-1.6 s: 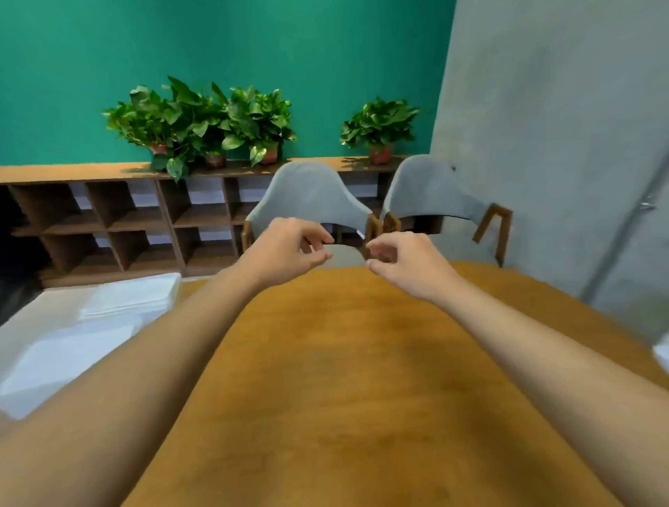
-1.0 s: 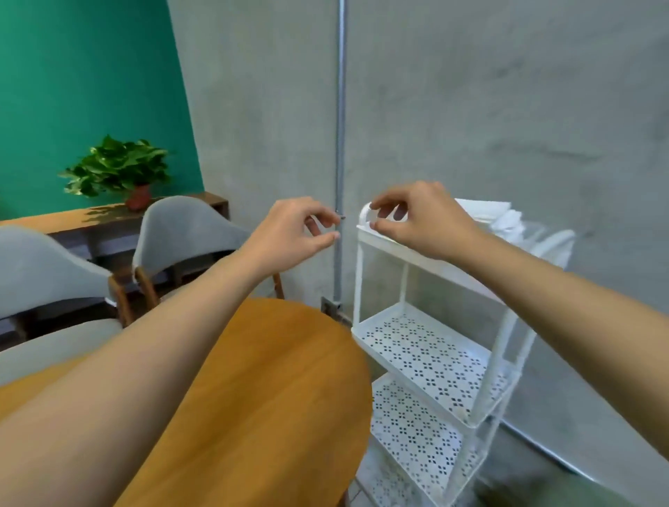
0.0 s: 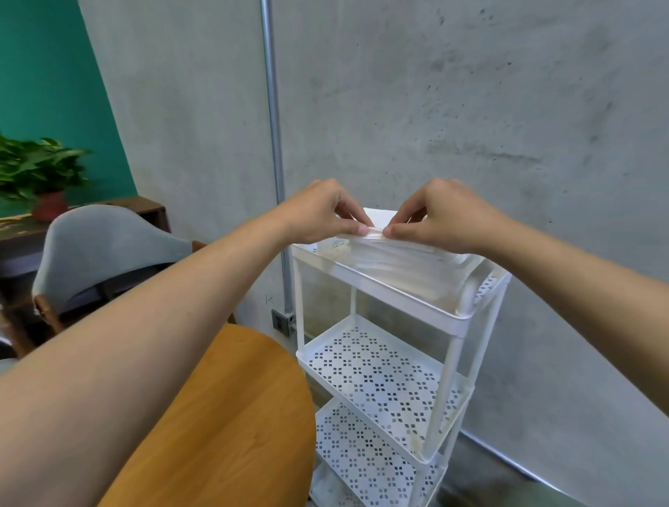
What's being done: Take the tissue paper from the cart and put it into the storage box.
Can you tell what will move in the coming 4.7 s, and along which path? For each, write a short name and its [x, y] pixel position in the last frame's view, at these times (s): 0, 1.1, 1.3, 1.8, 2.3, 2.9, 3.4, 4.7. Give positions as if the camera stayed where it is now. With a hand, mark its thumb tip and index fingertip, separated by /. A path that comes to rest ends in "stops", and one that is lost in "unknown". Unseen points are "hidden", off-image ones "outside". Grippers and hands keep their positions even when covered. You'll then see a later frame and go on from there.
white folded tissue paper: [382, 221] [383, 180] [339, 155] hidden hidden hidden hidden hidden
left hand: [365, 231]/[371, 226] [359, 163]/[360, 164] [317, 137]/[318, 133] outside unknown
right hand: [384, 229]/[389, 231] [414, 157]/[413, 158] [379, 129]/[380, 135] [79, 140]/[98, 156] unknown

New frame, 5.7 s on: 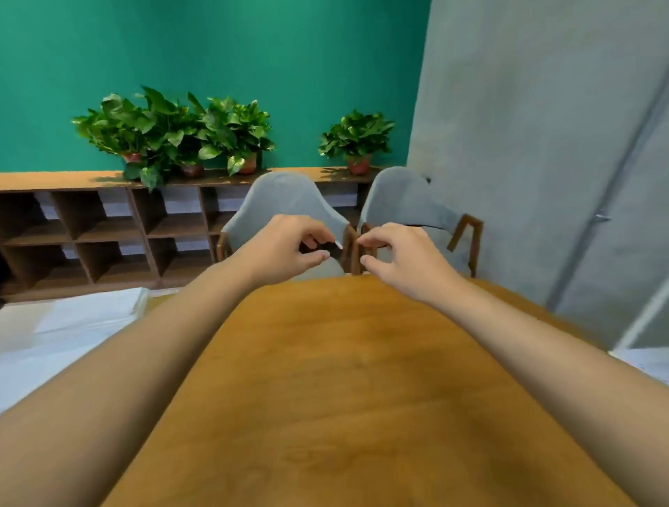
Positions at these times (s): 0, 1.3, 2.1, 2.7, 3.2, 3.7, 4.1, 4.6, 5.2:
left hand: [327, 254]/[332, 241] outside outside outside outside outside outside outside outside
right hand: [363, 258]/[359, 241] outside outside outside outside outside outside outside outside

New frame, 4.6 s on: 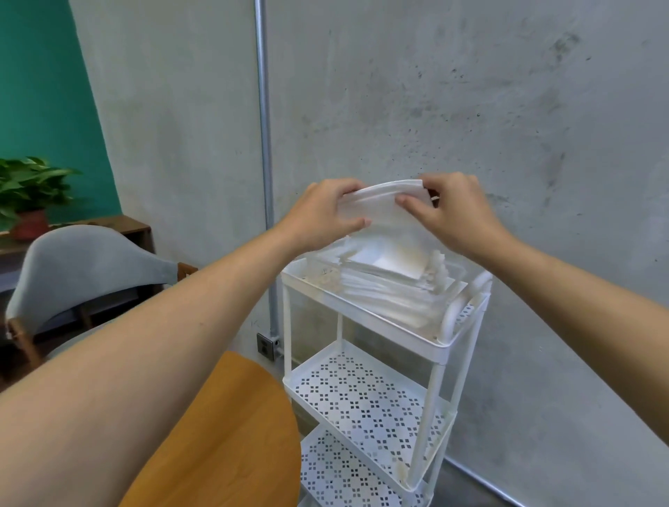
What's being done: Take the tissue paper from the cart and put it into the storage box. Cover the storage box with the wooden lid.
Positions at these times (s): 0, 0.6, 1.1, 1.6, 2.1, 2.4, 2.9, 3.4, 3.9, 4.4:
white folded tissue paper: [387, 220] [189, 196] hidden hidden hidden hidden hidden hidden hidden hidden
left hand: [369, 220]/[369, 207] [125, 161]/[126, 141] unknown
right hand: [399, 194]/[420, 209] [192, 129]/[229, 155] unknown

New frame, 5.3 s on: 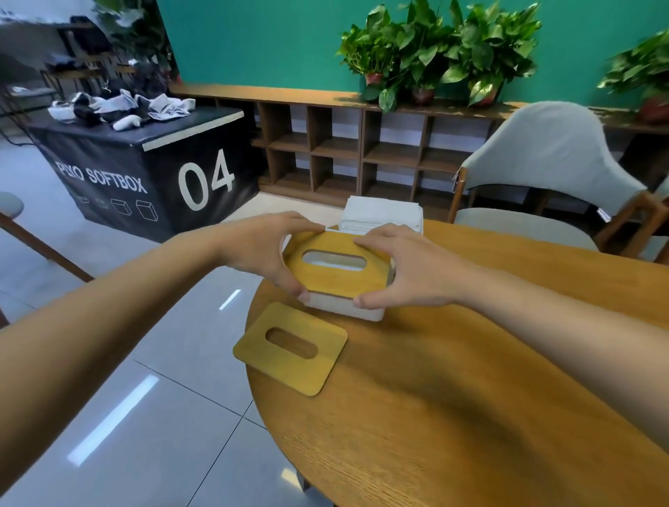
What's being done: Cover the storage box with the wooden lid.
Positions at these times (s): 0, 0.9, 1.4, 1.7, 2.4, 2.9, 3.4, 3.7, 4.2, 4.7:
slotted wooden lid: [334, 261] [360, 259] stops
slotted wooden lid: [291, 344] [291, 344] [291, 344] [291, 344] [291, 344] [292, 354] [310, 368] [353, 317] [386, 212] [381, 215]
left hand: [308, 297]/[326, 224] [347, 285]/[342, 230] [348, 290]/[343, 233] [350, 271]/[343, 230] [296, 286]/[304, 264] [260, 390]/[294, 307] [283, 420]/[300, 322] [331, 362]/[338, 265] [374, 235]/[370, 185] [373, 232]/[366, 192]
right hand: [354, 300]/[354, 234] [385, 285]/[376, 237] [388, 291]/[375, 239] [383, 280]/[378, 241] [348, 314]/[346, 279] [299, 399]/[317, 317] [324, 428]/[332, 332] [375, 378]/[377, 280] [402, 239]/[406, 193] [397, 235]/[398, 199]

